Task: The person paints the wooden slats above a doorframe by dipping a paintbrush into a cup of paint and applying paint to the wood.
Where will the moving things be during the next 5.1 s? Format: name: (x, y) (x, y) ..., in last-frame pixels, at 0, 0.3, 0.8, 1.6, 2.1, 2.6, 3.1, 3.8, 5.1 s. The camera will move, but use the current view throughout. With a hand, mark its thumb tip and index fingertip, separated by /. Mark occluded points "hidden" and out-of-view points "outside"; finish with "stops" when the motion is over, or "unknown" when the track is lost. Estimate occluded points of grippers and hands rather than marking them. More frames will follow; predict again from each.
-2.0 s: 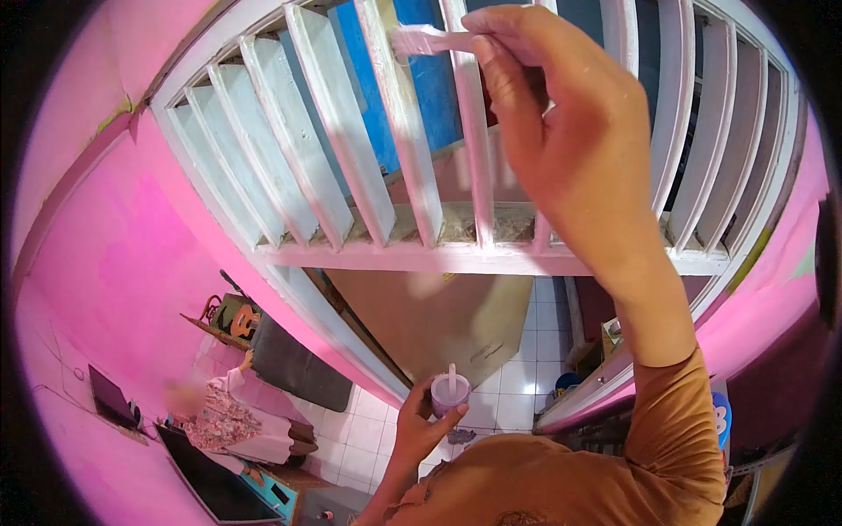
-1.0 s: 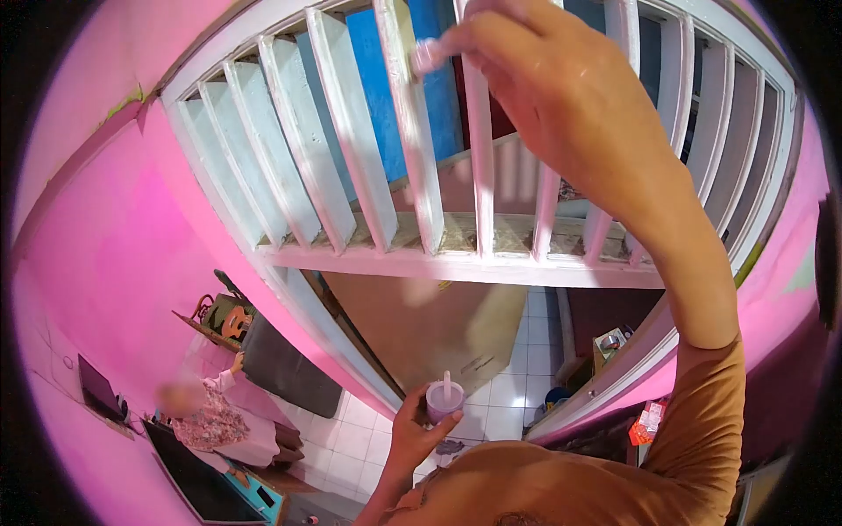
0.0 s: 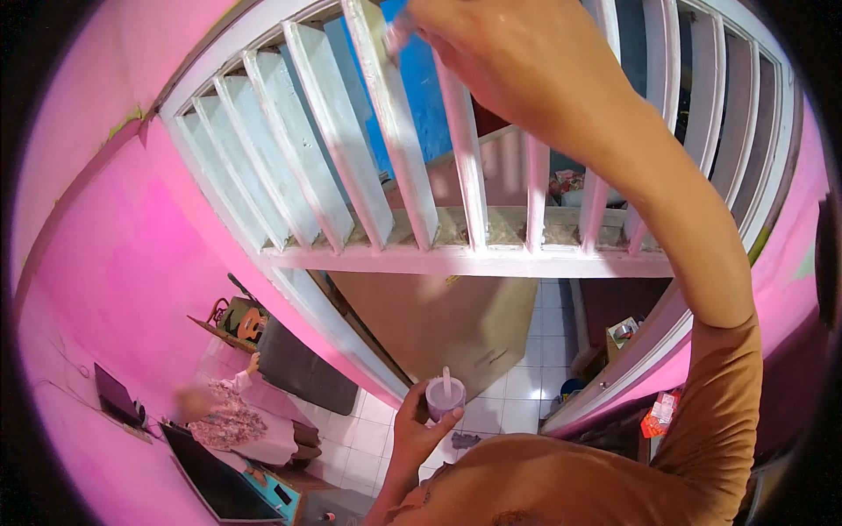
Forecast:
small paint-covered paintbrush: (400, 32) (403, 48) (397, 12) (389, 28) (411, 130) (465, 348) (444, 356) (450, 339) (471, 173)
small lilac paint cup with stir stick: (446, 397) (444, 399) (439, 402) (444, 403) (441, 397) (431, 378) (430, 377) (420, 368) (407, 235)
left hand: (462, 411)/(439, 382) (461, 412)/(436, 383) (456, 414)/(433, 386) (460, 415)/(437, 388) (457, 411)/(432, 381) (448, 396)/(417, 359) (448, 397)/(421, 356) (439, 387)/(411, 346) (429, 243)/(393, 202)
right hand: (464, 50)/(464, 38) (457, 45)/(449, 36) (471, 7)/(464, 2) (453, 2)/(468, 5) (446, 136)/(466, 132) (514, 338)/(496, 326) (481, 350)/(461, 343) (482, 327)/(475, 317) (544, 173)/(545, 150)

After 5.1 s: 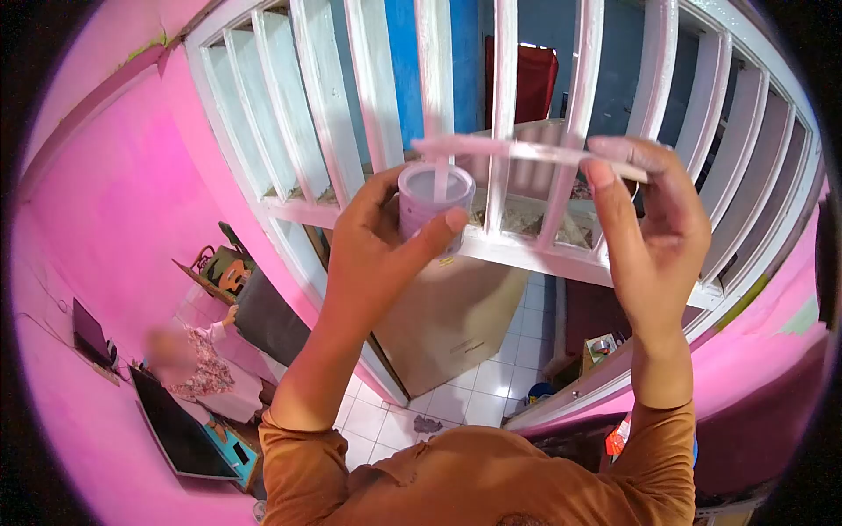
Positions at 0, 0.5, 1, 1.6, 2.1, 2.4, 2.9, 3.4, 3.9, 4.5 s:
small paint-covered paintbrush: (524, 151) (524, 75) outside (500, 29) outside outside outside outside outside outside
small lilac paint cup with stir stick: (435, 203) (404, 211) (374, 299) (379, 335) (394, 348) (396, 348) (398, 348) (396, 348) (397, 349) (405, 349)
left hand: (460, 215)/(424, 167) (424, 219)/(396, 181) (391, 314)/(366, 269) (397, 353)/(372, 311) (410, 364)/(389, 325) (410, 365)/(391, 325) (411, 365)/(392, 326) (410, 366)/(390, 328) (409, 366)/(392, 328) (414, 365)/(399, 327)
right hand: (596, 168)/(600, 147) (578, 84)/(582, 60) outside (543, 36)/(541, 16) outside outside (525, 12)/outside (514, 9)/outside (521, 15)/outside outside/(524, 14)

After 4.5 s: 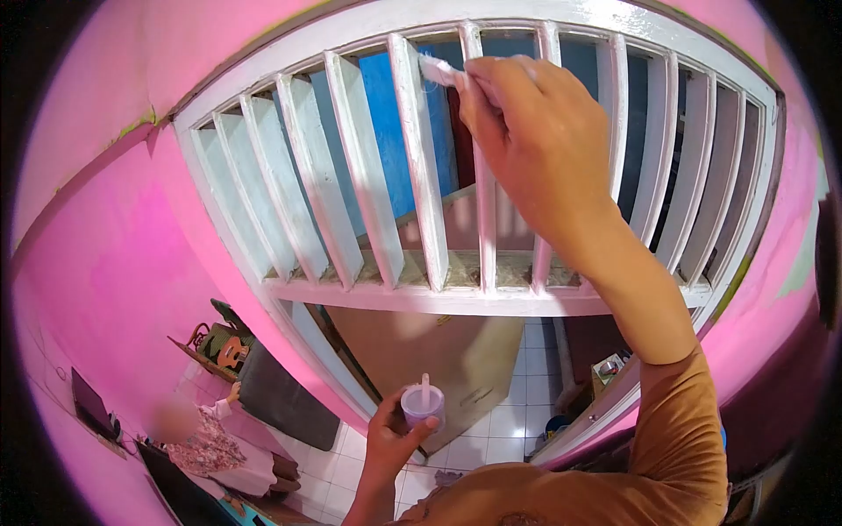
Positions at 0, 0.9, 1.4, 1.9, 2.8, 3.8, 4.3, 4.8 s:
small paint-covered paintbrush: (451, 76) (423, 80) (405, 79) (407, 77) (409, 88) (584, 28) (589, 311) (546, 388)
small lilac paint cup with stir stick: (424, 406) (417, 412) (411, 414) (411, 411) (405, 413) (433, 415) (477, 425) (501, 422)
left hand: (436, 419)/(414, 388) (430, 426)/(411, 395) (421, 427)/(407, 397) (422, 426)/(410, 394) (417, 428)/(404, 397) (444, 431)/(429, 396) (489, 442)/(474, 408) (511, 439)/(493, 408)
right hand: (470, 89)/(495, 103) (447, 93)/(439, 86) (441, 100)/(415, 86) (443, 101)/(416, 87) (449, 120)/(422, 104) (655, 77)/(647, 44) (627, 336)/(627, 318) (575, 396)/(570, 391)

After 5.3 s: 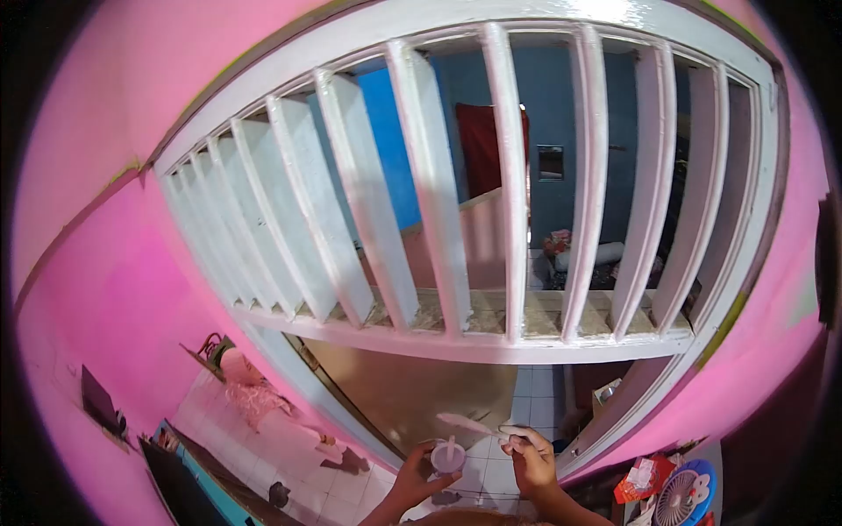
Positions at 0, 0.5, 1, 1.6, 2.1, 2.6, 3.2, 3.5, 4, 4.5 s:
small paint-covered paintbrush: (482, 429) (473, 424) (436, 417) (434, 419) (426, 412) (392, 322) (250, 182) (311, 315) (247, 182) (282, 319)
small lilac paint cup with stir stick: (449, 459) (436, 457) (404, 449) (392, 437) (389, 434) (388, 437) (381, 439) (374, 440) stops
left hand: (457, 475)/(437, 446) (447, 473)/(425, 443) (417, 465)/(392, 436) (403, 454)/(385, 424) (400, 450)/(380, 420) (398, 452)/(382, 423) (392, 456)/(374, 426) (385, 456)/(368, 427) stops
right hand: (515, 440)/(505, 429) (503, 437)/(490, 427) (469, 433)/(460, 422) (462, 434)/(456, 421) (454, 426)/(448, 413) (427, 370)/(427, 341) (289, 210)/(252, 187) (343, 343)/(317, 322) (285, 213)/(255, 193) (314, 349)/(278, 326)

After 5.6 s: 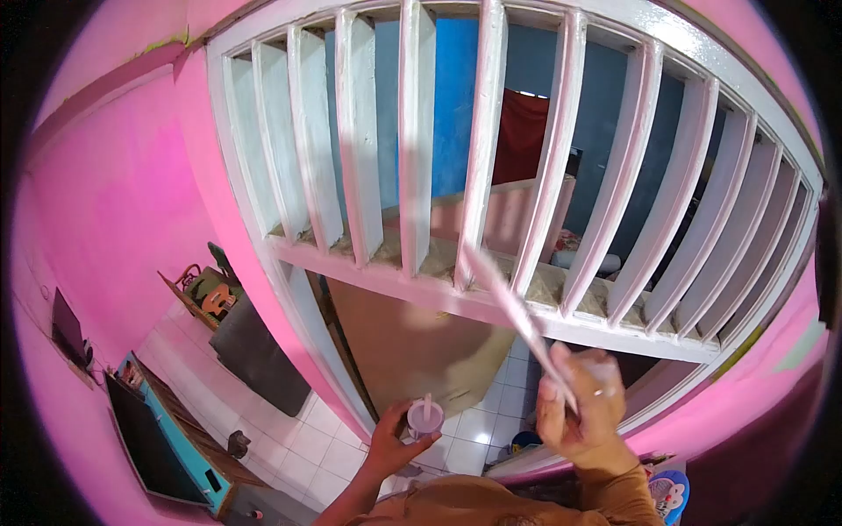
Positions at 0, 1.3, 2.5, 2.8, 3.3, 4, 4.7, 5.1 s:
small paint-covered paintbrush: (524, 323) (392, 64) (399, 33) (407, 39) (405, 52) (397, 18) (407, 11) (406, 37)
small lilac paint cup with stir stick: (425, 419) (404, 408) stops
left hand: (437, 438)/(417, 403) (415, 425)/(401, 391) (410, 428)/(396, 390) stops
right hand: (541, 380)/(558, 345) (422, 87)/(400, 63) (425, 54)/(412, 32) (431, 55)/(421, 38) (426, 72)/(422, 52) (406, 23)/(405, 3) (410, 2)/outside (394, 25)/(395, 16)

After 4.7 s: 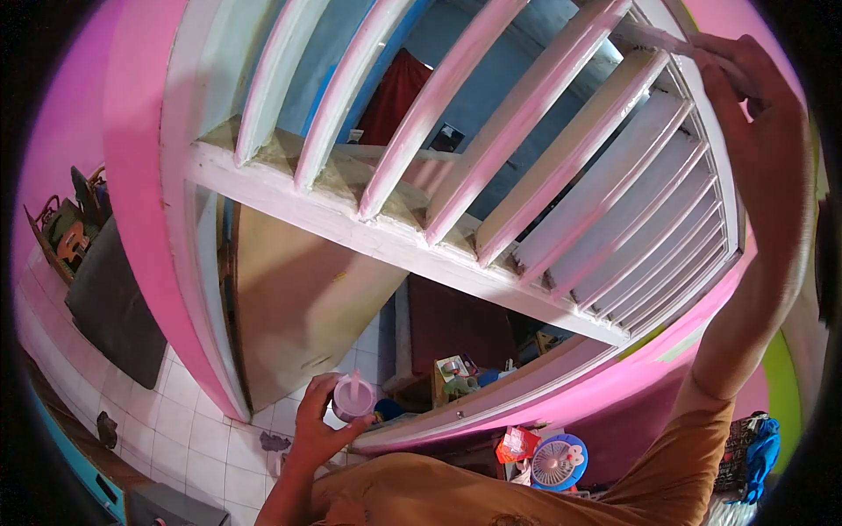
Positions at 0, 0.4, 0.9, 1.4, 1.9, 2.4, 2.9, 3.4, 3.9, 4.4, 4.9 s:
small paint-covered paintbrush: (674, 46) (648, 49) (656, 43) (630, 78) (629, 56) (599, 105) (566, 152) (618, 65) (651, 49) (655, 52) (631, 55)
right hand: (702, 64)/(692, 44) (663, 43)/(654, 29) (674, 47)/(664, 33) (658, 60)/(648, 44) (644, 67)/(635, 50) (622, 103)/(612, 85) (616, 151)/(608, 133) (632, 85)/(623, 75) (681, 64)/(671, 51) (683, 35)/(680, 30) (631, 24)/(650, 29)

